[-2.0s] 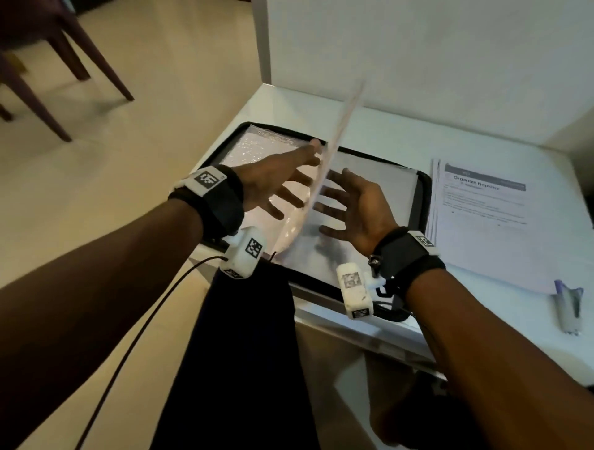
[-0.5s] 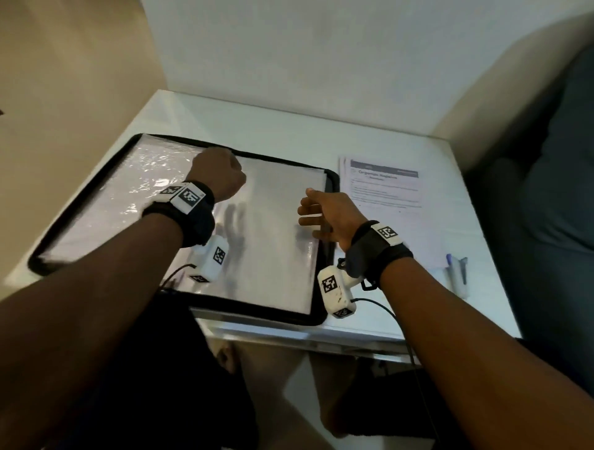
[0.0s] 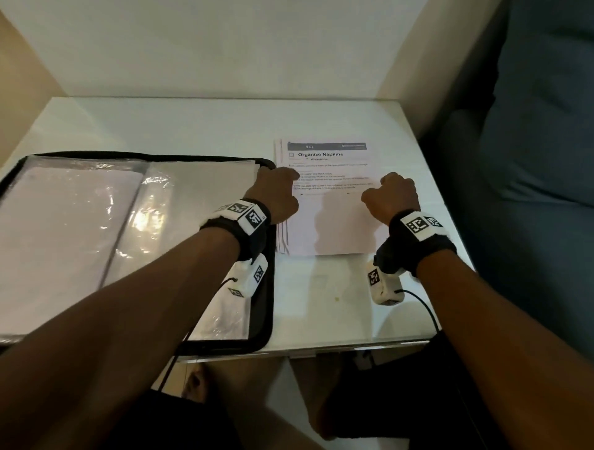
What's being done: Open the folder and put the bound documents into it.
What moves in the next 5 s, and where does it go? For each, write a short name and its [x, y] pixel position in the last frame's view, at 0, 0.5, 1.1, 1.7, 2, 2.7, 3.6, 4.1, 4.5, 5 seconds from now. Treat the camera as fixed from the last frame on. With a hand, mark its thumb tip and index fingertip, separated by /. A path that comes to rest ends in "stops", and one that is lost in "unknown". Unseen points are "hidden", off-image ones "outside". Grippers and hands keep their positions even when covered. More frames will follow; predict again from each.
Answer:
black zippered folder with clear sleeves: [125, 249] [125, 249] [125, 249] [125, 249] [125, 249] [125, 249] [133, 252] stops
"Organize Napkins" stapled document: [329, 197] [349, 193] [349, 125] [309, 111] [288, 87] [212, 65] [190, 73] [179, 87] [193, 91] [200, 96]
left hand: [290, 199]/[293, 173] [308, 201]/[298, 181] [288, 136]/[268, 122] [233, 122]/[242, 127] [179, 197]/[189, 185] [185, 194]/[201, 176] [182, 175]/[186, 170] [184, 174]/[190, 170] [151, 162]/[155, 165] [157, 164]/[170, 168]
right hand: [368, 195]/[383, 186] [380, 187]/[386, 185] [379, 158]/[382, 141] [335, 149]/[335, 136] [313, 131]/[315, 119] [237, 87]/[245, 86] [224, 86]/[219, 78] [214, 103]/[209, 92] [229, 108]/[229, 98] [235, 112]/[234, 100]

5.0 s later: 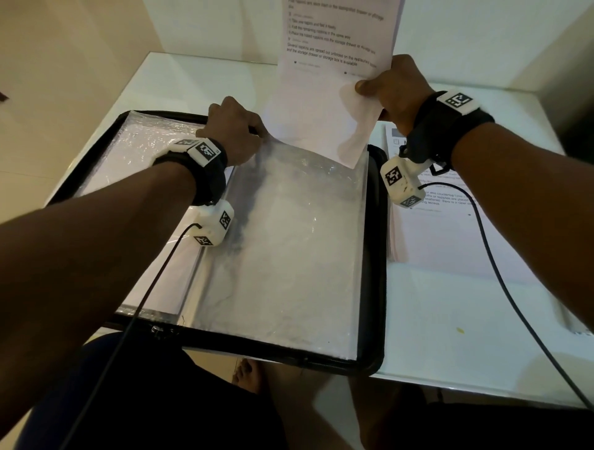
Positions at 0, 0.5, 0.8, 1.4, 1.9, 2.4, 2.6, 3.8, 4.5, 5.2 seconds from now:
"Organize Napkins" stapled document: [332, 60] [333, 57] [324, 64] [309, 68] [312, 96] [308, 90] [308, 98] [307, 142] [306, 156] [298, 191]
left hand: [259, 137]/[272, 143] [242, 127]/[248, 135] [247, 128]/[251, 133] [329, 136]/[326, 135] [310, 135]/[304, 141] [324, 126]/[322, 127] [313, 128]/[307, 129] [300, 129]/[302, 132] stops
right hand: [360, 86]/[358, 71] [365, 83]/[362, 68] [356, 90]/[353, 77] [338, 85]/[335, 73] [336, 124]/[332, 110] [336, 113]/[336, 111] [338, 131]/[329, 120] [335, 115]/[339, 107] [342, 120]/[336, 111] [330, 107]/[323, 107]

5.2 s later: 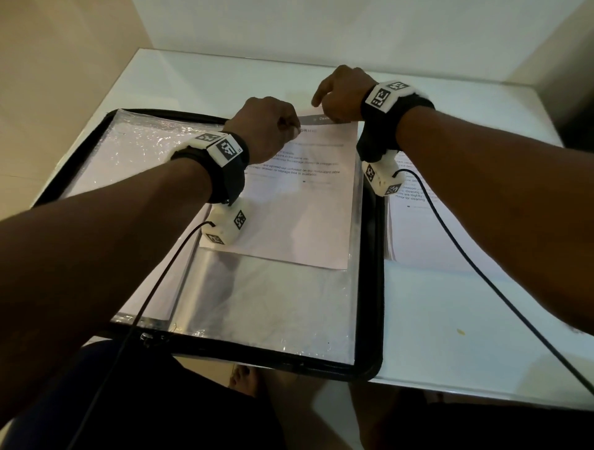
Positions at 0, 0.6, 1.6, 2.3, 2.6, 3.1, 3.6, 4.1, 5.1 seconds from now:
black zippered folder with clear sleeves: [209, 237] [206, 229] [197, 233] [194, 236] [210, 232] [203, 230] stops
"Organize Napkins" stapled document: [292, 190] [277, 230] [255, 232] [76, 199] [115, 221] [129, 201] stops
"Mirror Cleaning" stapled document: [436, 223] [436, 223] [436, 223] [436, 223] [436, 223] [436, 223] [436, 223] [459, 197] [490, 189]
left hand: [296, 127]/[296, 129] [293, 126]/[290, 127] [236, 112]/[227, 109] outside/[51, 171] [30, 259]/[27, 222] [95, 211]/[86, 171] [384, 206]/[385, 179] [388, 206]/[401, 172] [430, 138]/[406, 138]
right hand: [324, 104]/[317, 104] [312, 126]/[308, 130] [301, 178]/[284, 204] [62, 214]/[88, 209] [62, 240]/[92, 230] [134, 219]/[156, 223] [462, 196]/[456, 195] [504, 193]/[516, 184] [530, 208]/[521, 195]

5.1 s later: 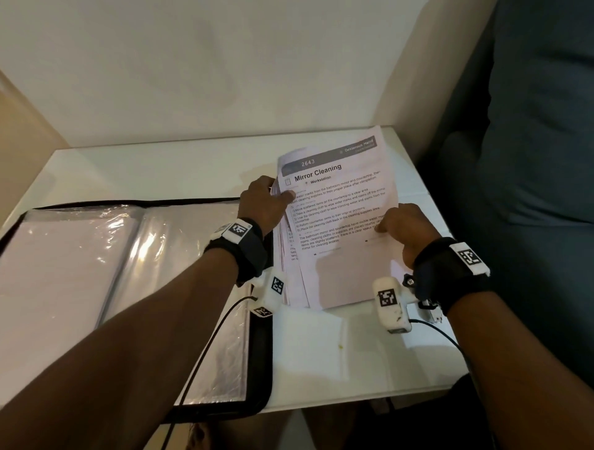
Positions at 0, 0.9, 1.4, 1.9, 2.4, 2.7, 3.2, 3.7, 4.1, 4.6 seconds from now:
black zippered folder with clear sleeves: [116, 302] [116, 302] [116, 302] [116, 302] [116, 302] [106, 315] [106, 314] [122, 311] [119, 310] [108, 313]
"Mirror Cleaning" stapled document: [342, 221] [337, 160] [313, 169] [292, 145] [217, 105] [183, 98] [176, 125] [195, 144] [190, 172] [195, 171]
left hand: [294, 189]/[282, 189] [294, 173]/[289, 150] [265, 180]/[260, 155] [177, 246]/[180, 211] [180, 219]/[185, 218] [176, 212]/[189, 212] [175, 211]/[188, 212] [140, 212]/[149, 215] [139, 208]/[131, 212] [212, 201]/[211, 196]
right hand: [382, 228]/[375, 219] [359, 208]/[364, 177] [334, 191]/[339, 175] [296, 176]/[303, 156] [236, 123]/[247, 118] [198, 115]/[212, 110] [200, 140]/[205, 134] [215, 157]/[224, 146] [211, 183]/[218, 171] [212, 172]/[213, 162]

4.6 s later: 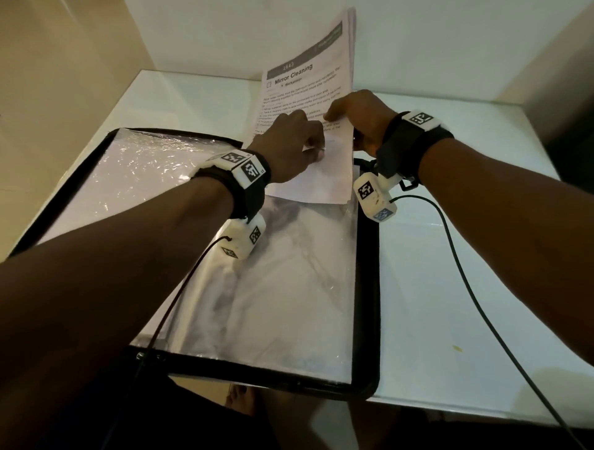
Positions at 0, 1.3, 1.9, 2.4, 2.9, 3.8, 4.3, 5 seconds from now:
black zippered folder with clear sleeves: [202, 255] [203, 252] [202, 247] [199, 246] [196, 259] [177, 262] [204, 373] [326, 275]
"Mirror Cleaning" stapled document: [306, 116] [284, 214] [274, 243] [274, 262] [286, 246] [286, 246] [286, 246] hidden
left hand: [320, 155]/[317, 148] [282, 148]/[285, 147] [268, 144]/[274, 145] [270, 147]/[272, 138] [81, 200]/[71, 189] outside outside/[90, 229] [260, 298]/[246, 291]
right hand: [327, 120]/[324, 109] [329, 140]/[310, 129] [304, 145]/[300, 155] [299, 149]/[303, 162] [225, 248]/[222, 236] outside/[24, 301] [141, 173]/[149, 242] [377, 328]/[378, 331]

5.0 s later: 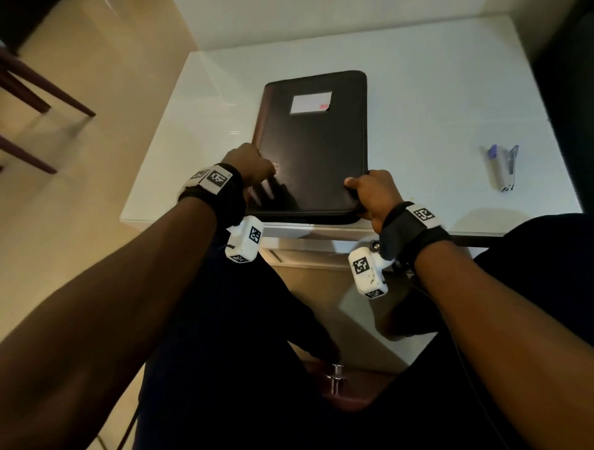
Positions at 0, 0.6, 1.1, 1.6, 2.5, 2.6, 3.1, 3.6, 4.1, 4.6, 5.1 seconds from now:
black zippered folder with clear sleeves: [312, 148] [318, 131] [311, 131] [310, 130] [318, 132] [320, 131] [321, 131] [325, 131] [321, 141] [322, 150] [324, 150]
left hand: [276, 170]/[269, 171] [263, 176]/[262, 153] [250, 197]/[249, 190] [247, 200]/[250, 190] [246, 197]/[246, 193] [246, 195]/[248, 192] [258, 187]/[253, 184] [293, 147]/[289, 132] [354, 125]/[330, 83] [353, 127]/[334, 88] [354, 128]/[334, 89]
right hand: [348, 181]/[347, 180] [364, 160]/[370, 167] [255, 201]/[265, 214] [255, 196]/[261, 204] [353, 201]/[357, 210] [359, 201]/[364, 210] [385, 187]/[387, 193] [386, 152]/[388, 154] [384, 102]/[385, 105] [383, 74]/[381, 76] [378, 63]/[374, 65]

